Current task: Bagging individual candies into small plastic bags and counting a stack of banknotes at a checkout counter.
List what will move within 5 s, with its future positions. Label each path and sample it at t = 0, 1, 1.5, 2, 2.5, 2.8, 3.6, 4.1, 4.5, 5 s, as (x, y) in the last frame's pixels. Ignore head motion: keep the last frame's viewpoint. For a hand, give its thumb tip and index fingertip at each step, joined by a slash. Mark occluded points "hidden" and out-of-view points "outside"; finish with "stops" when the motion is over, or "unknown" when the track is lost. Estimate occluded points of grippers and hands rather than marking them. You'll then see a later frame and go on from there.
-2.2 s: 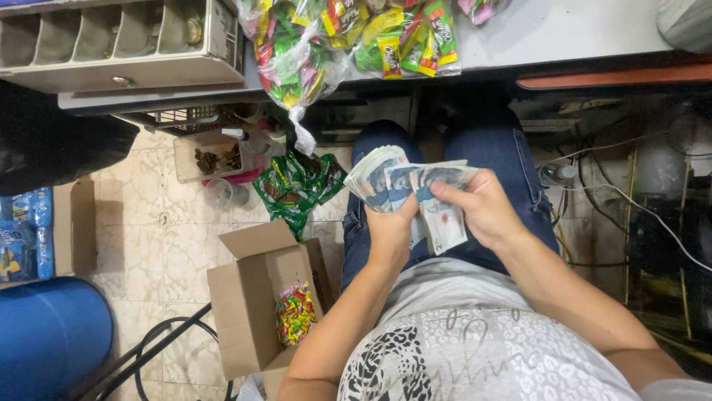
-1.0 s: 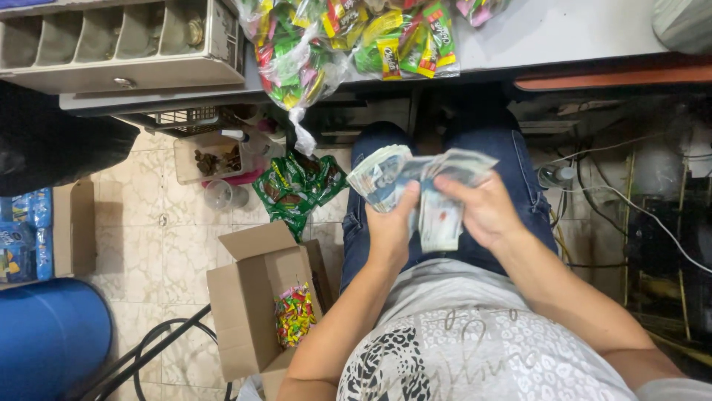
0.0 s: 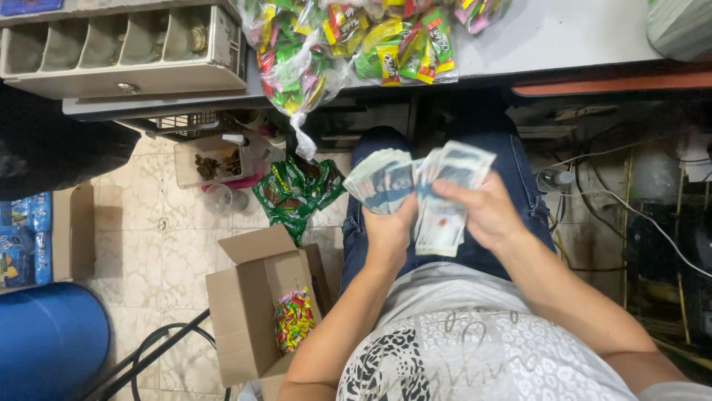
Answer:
stack of blue-green banknotes: (426, 192) (436, 187) (429, 195) (432, 188) (440, 187) (436, 182) (435, 187) (427, 194) (415, 200) (413, 199)
left hand: (426, 185)/(393, 173) (415, 184)/(384, 175) (422, 192)/(395, 182) (417, 182)/(395, 182) (422, 186)/(395, 178) (402, 180)/(384, 180) (419, 187)/(389, 182) (419, 181)/(394, 179) (405, 183)/(377, 159) (394, 178)/(376, 159)
right hand: (433, 183)/(441, 160) (448, 171)/(454, 150) (433, 187)/(439, 162) (446, 173)/(454, 147) (445, 175)/(453, 148) (452, 167)/(459, 142) (444, 173)/(451, 148) (435, 190)/(439, 164) (426, 206)/(427, 185) (423, 208)/(423, 189)

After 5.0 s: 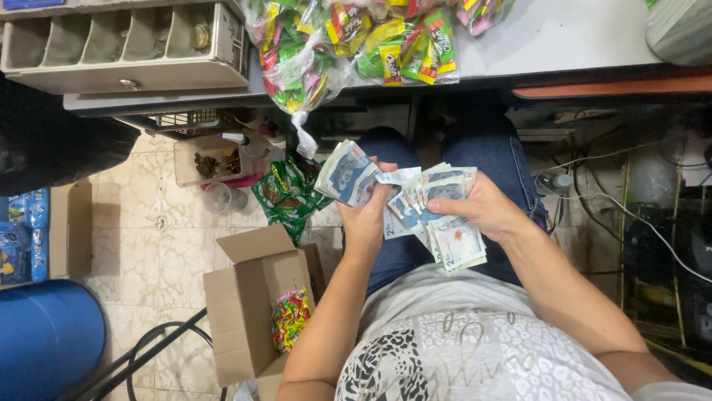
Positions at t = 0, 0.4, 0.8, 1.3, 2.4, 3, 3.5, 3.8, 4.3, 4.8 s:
stack of blue-green banknotes: (412, 200) (426, 185) (428, 193) (429, 181) (437, 217) (442, 200) (422, 188) (384, 179) (427, 184) (424, 183)
left hand: (393, 179)/(375, 160) (397, 179)/(378, 178) (415, 183)/(388, 186) (402, 176)/(382, 181) (414, 200)/(421, 214) (419, 199)/(413, 186) (410, 186)/(401, 176) (419, 187)/(387, 171) (390, 180)/(368, 178) (398, 179)/(389, 175)
right hand: (422, 210)/(421, 190) (441, 174)/(445, 150) (433, 183)/(437, 158) (445, 167)/(450, 143) (448, 228)/(419, 191) (454, 188)/(445, 160) (446, 169)/(452, 148) (407, 215)/(394, 180) (440, 179)/(445, 145) (445, 176)/(443, 154)

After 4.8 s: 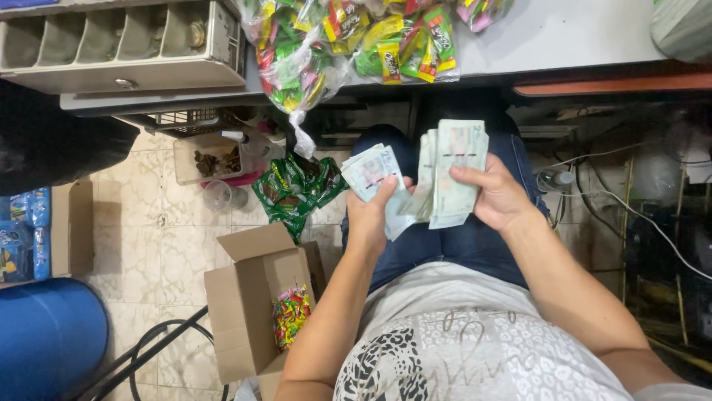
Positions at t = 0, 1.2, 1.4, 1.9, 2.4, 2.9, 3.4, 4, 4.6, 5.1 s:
left hand: (398, 177)/(390, 173) (404, 177)/(389, 176) (410, 180)/(387, 178) (413, 181)/(397, 178) (420, 184)/(400, 183) (419, 185)/(400, 176) (404, 179)/(392, 173) (431, 199)/(414, 175) (423, 199)/(407, 179) (398, 179)/(385, 167)
right hand: (446, 174)/(443, 152) (444, 172)/(445, 150) (437, 177)/(435, 158) (438, 177)/(440, 154) (428, 187)/(430, 162) (430, 188)/(431, 162) (461, 166)/(459, 137) (447, 176)/(446, 150) (453, 215)/(447, 199) (462, 217)/(454, 203)

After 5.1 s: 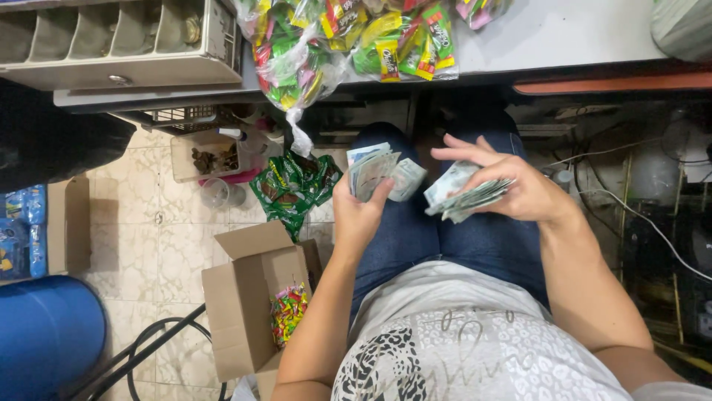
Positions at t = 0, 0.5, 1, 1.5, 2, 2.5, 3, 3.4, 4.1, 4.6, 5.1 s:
stack of blue-green banknotes: (428, 186) (417, 187) (432, 177) (422, 180) (419, 186) (414, 191) (416, 188) (419, 186) (428, 203) (438, 184) (425, 180)
left hand: (397, 178)/(383, 166) (405, 178)/(384, 165) (389, 169)/(375, 167) (396, 174)/(388, 174) (406, 181)/(394, 175) (394, 171)/(394, 190) (381, 168)/(391, 193) (390, 175)/(383, 162) (398, 199)/(415, 167) (397, 174)/(392, 170) (390, 173)/(370, 170)
right hand: (461, 217)/(453, 203) (438, 188)/(429, 139) (454, 168)/(453, 139) (442, 172)/(442, 143) (442, 187)/(441, 158) (429, 197)/(429, 171) (430, 195)/(429, 168) (444, 192)/(440, 162) (444, 211)/(433, 187) (461, 175)/(456, 146) (444, 168)/(442, 140)

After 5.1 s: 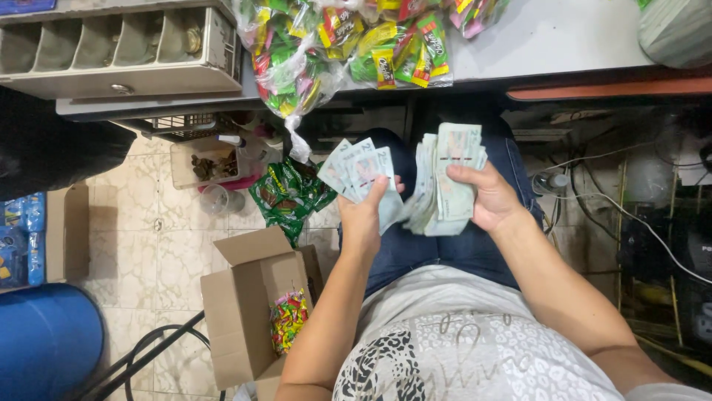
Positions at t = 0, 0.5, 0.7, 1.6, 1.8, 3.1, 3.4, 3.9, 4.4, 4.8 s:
stack of blue-green banknotes: (423, 184) (420, 193) (414, 199) (524, 45) (556, 27) outside outside outside (575, 33) (563, 33)
clear plastic tub of banknotes: (676, 32) (676, 32) (676, 32) (676, 32) (676, 32) (676, 32) (676, 32) (676, 32) outside outside
left hand: (388, 177)/(368, 175) (398, 181)/(403, 205) (441, 205)/(424, 186) (577, 23)/(584, 34) outside/(609, 8) outside outside outside (595, 35)/(570, 27) (557, 52)/outside
right hand: (441, 172)/(439, 145) (422, 184)/(421, 158) (412, 186)/(411, 171) outside outside outside outside outside outside outside

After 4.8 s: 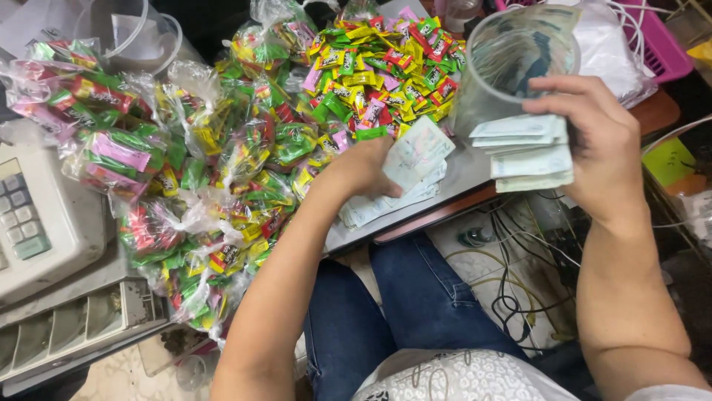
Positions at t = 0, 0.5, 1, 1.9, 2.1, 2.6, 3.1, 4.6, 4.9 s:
stack of blue-green banknotes: (403, 173) (407, 176) (411, 179) (406, 158) (391, 169) stops
curled wad of banknotes: (523, 151) (549, 186) (503, 200) (492, 206) (470, 222) (384, 270) (391, 285) (400, 292) (401, 292)
clear plastic tub of banknotes: (516, 71) (508, 95) stops
left hand: (398, 197)/(390, 133) (423, 205)/(420, 156) (422, 212)/(421, 171) (436, 193)/(415, 152) (456, 247)/(424, 202) (408, 262)/(399, 259) (388, 265)/(385, 263) (408, 285)/(386, 269) (403, 278)/(383, 268)
right hand: (519, 129)/(528, 102) (528, 189)/(550, 156) (481, 203)/(491, 172) (473, 210)/(481, 179) (462, 228)/(479, 176) (417, 288)/(419, 237) (409, 266)/(423, 266) (410, 281)/(409, 273) (408, 279)/(406, 266)

